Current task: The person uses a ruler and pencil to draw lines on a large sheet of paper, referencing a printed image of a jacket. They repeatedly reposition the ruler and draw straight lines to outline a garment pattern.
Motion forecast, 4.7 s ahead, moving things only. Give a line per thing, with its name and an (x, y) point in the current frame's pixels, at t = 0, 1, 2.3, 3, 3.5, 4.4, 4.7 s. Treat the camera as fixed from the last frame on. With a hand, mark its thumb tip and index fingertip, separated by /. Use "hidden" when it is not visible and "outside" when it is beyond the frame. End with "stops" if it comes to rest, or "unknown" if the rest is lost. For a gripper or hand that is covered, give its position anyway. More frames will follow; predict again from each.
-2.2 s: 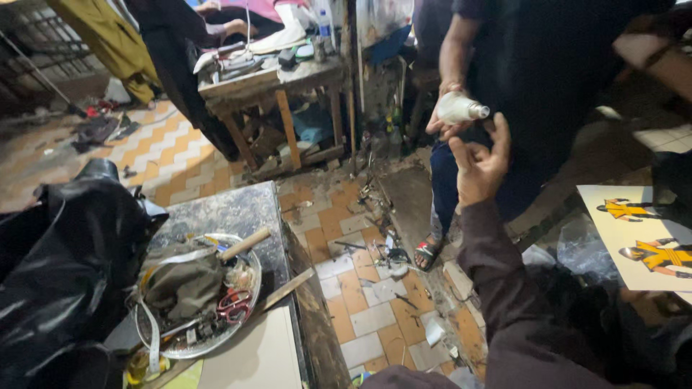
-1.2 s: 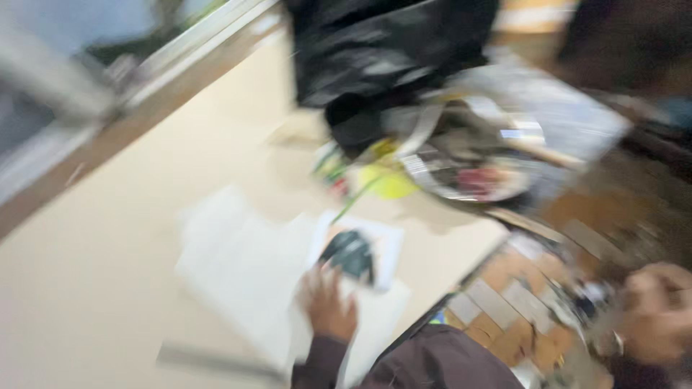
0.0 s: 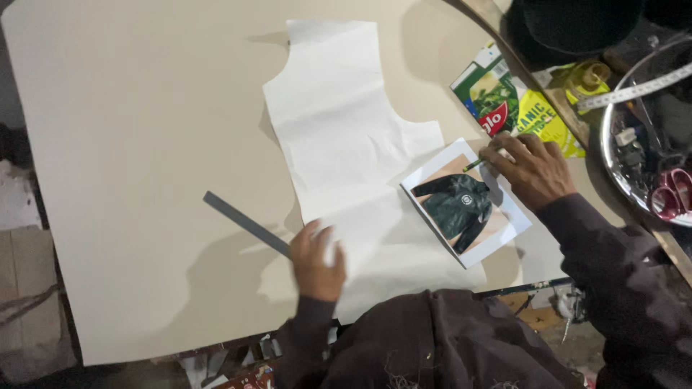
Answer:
printed jacket photo: (465, 202) (379, 220) (368, 230) (370, 225) (377, 223) (394, 217) (396, 216)
green pencil: (482, 159) (459, 241) (450, 242) (447, 242) (454, 243) (468, 243) (470, 244)
straight steel ruler: (257, 231) (257, 231) (280, 246) (278, 244) (273, 248) (320, 247) (321, 241)
left hand: (340, 244)/(331, 226) (338, 249)/(339, 247) (298, 255)/(284, 261) (291, 245)/(283, 259) (276, 254)/(277, 247) (323, 261)/(324, 252) (326, 256)/(325, 249)
right hand: (512, 170)/(488, 156) (443, 229)/(437, 230) (424, 242)/(427, 242) (423, 239)/(426, 239) (430, 241)/(433, 239) (444, 238)/(447, 237) (446, 238)/(449, 236)

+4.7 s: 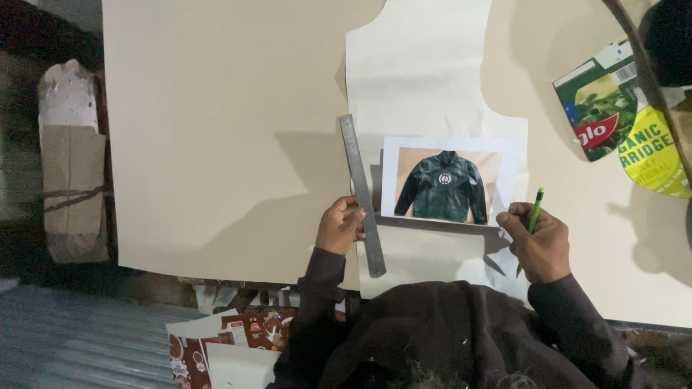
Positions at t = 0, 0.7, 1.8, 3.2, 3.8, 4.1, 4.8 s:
printed jacket photo: (449, 183) (483, 176) (480, 184) (472, 193) (474, 180) (469, 179) (468, 182)
green pencil: (531, 227) (560, 229) (556, 238) (549, 235) (553, 226) (550, 225) (547, 227)
straight steel ruler: (362, 196) (360, 165) (356, 204) (354, 212) (361, 214) (357, 223) (357, 223)
left hand: (363, 212)/(362, 203) (363, 176)/(360, 170) (358, 219)/(336, 198) (355, 166)/(340, 135) (368, 160)/(356, 141) (364, 160)/(353, 139) (360, 164)/(349, 144)
right hand: (503, 216)/(505, 214) (528, 214)/(533, 215) (527, 223)/(532, 223) (519, 227)/(525, 229) (528, 219)/(535, 219) (524, 218)/(531, 219) (520, 221)/(527, 223)

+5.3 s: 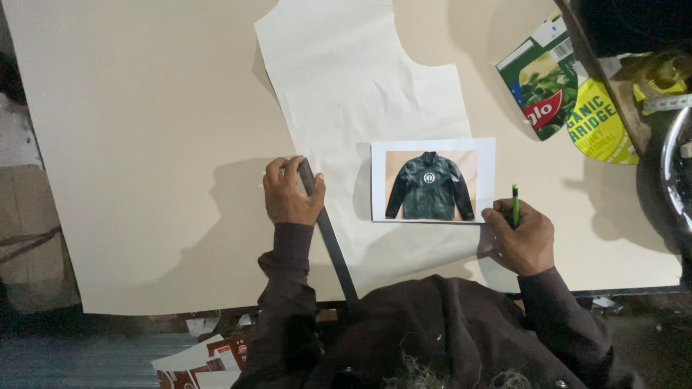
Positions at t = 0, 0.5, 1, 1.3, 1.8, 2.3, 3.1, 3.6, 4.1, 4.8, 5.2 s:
printed jacket photo: (431, 182) (433, 181) (389, 200) (385, 203) (385, 203) (385, 203) (385, 203) (385, 203) (385, 203) (381, 194) (434, 139)
green pencil: (516, 215) (518, 214) (469, 217) (473, 192) (348, 146) (339, 151) (472, 221) (468, 226) (458, 241) (450, 214) (500, 194)
left hand: (318, 179)/(303, 160) (335, 186)/(303, 160) (332, 203)/(297, 170) (331, 202)/(298, 169) (329, 204)/(293, 173) (330, 206)/(291, 175) (331, 204)/(293, 171) (332, 205)/(292, 171) (325, 200)/(294, 171) (334, 194)/(305, 168) (347, 209)/(308, 164)
right hand: (488, 213)/(496, 214) (490, 212)/(498, 213) (444, 221)/(454, 216) (491, 154)/(469, 173) (332, 152)/(332, 148) (324, 160)/(322, 154) (451, 218)/(450, 205) (433, 244)/(446, 219) (429, 248)/(434, 230) (454, 210)/(439, 199) (488, 192)/(489, 187)

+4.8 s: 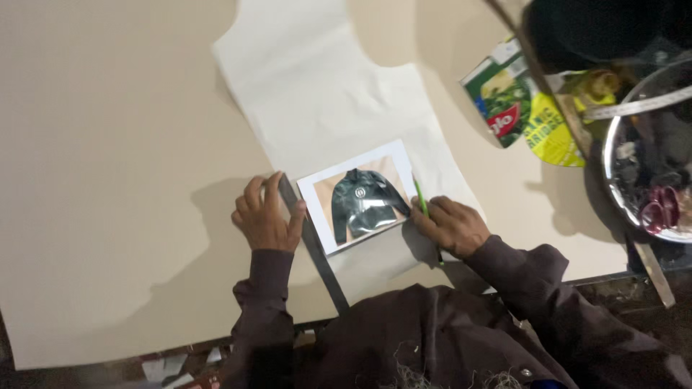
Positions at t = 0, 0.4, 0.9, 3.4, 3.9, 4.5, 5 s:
printed jacket photo: (358, 197) (409, 143) (410, 205) (478, 130) stops
green pencil: (426, 216) (472, 196) (480, 245) hidden (450, 235) (451, 232) (445, 227)
long curved wooden ruler: (573, 130) (573, 130) (573, 130) hidden (417, 229) (417, 226) (412, 222)
left hand: (312, 196)/(283, 169) (325, 212)/(286, 165) (297, 222)/(272, 165) (275, 199)/(259, 171) (265, 203)/(263, 182) (302, 210)/(280, 191) (316, 211)/(288, 184)
right hand: (430, 212)/(416, 201) (461, 195)/(462, 190) (472, 246)/(461, 237) unknown

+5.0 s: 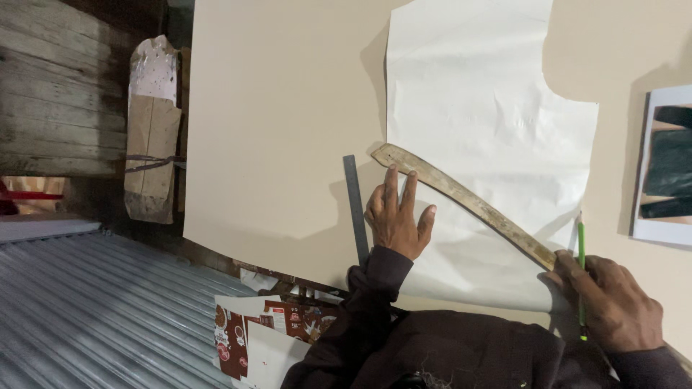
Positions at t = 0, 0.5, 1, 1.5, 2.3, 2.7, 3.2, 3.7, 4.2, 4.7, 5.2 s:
green pencil: (582, 274) (606, 295) (612, 312) (619, 309) (612, 313) (609, 316) (612, 315) (571, 291) (570, 290) (573, 279) (571, 278)
straight steel ruler: (357, 221) (357, 221) (357, 221) (357, 221) (357, 221) (357, 221) (357, 221) (357, 234) (377, 207) (390, 179) (394, 178)
long curved wooden ruler: (541, 256) (555, 263) (586, 281) (595, 281) (591, 285) (560, 268) (524, 257) (525, 252) (524, 256) stops
left hand: (432, 208)/(413, 174) (432, 206)/(412, 173) (474, 208)/(418, 170) (480, 207)/(418, 169) (476, 209)/(419, 168) (470, 210)/(407, 172) (449, 217)/(396, 179) (364, 255)/(350, 260) (368, 229)/(366, 224) (384, 196)/(380, 199) (383, 197)/(380, 201)
right hand: (558, 288)/(562, 257) (596, 302)/(595, 273) (588, 305)/(592, 291) (596, 309)/(602, 291) (587, 311)/(595, 294) (583, 314)/(590, 298) (577, 330)/(579, 303) (554, 307)/(550, 286) (552, 303)/(547, 280) (556, 303)/(548, 282) (543, 301)/(546, 279)

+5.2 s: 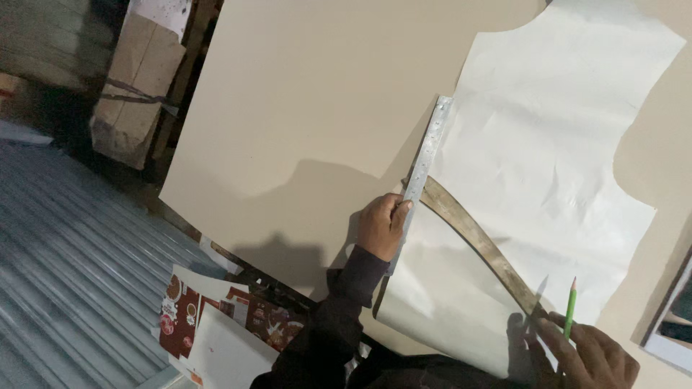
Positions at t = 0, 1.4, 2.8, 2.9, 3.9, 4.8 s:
green pencil: (568, 326) (603, 374) (620, 380) (621, 381) (562, 345) (585, 347)
straight steel ruler: (417, 186) (359, 170) stops
long curved wooden ruler: (524, 299) (523, 304) (593, 344) (593, 345) (539, 309) (548, 295)
white paper garment pattern: (524, 192) (524, 192) (524, 192) (524, 192) (495, 159) (477, 165)
left hand: (408, 202)/(402, 205) (469, 239)/(425, 185) (490, 242)/(434, 177) (490, 243)/(434, 177) (465, 211)/(415, 146) (453, 204)/(401, 148)
right hand: (533, 341)/(543, 322) (579, 386)/(581, 369) (595, 377)/(609, 359) (598, 377)/(610, 359) (558, 357)/(552, 327) (565, 343)/(570, 327)

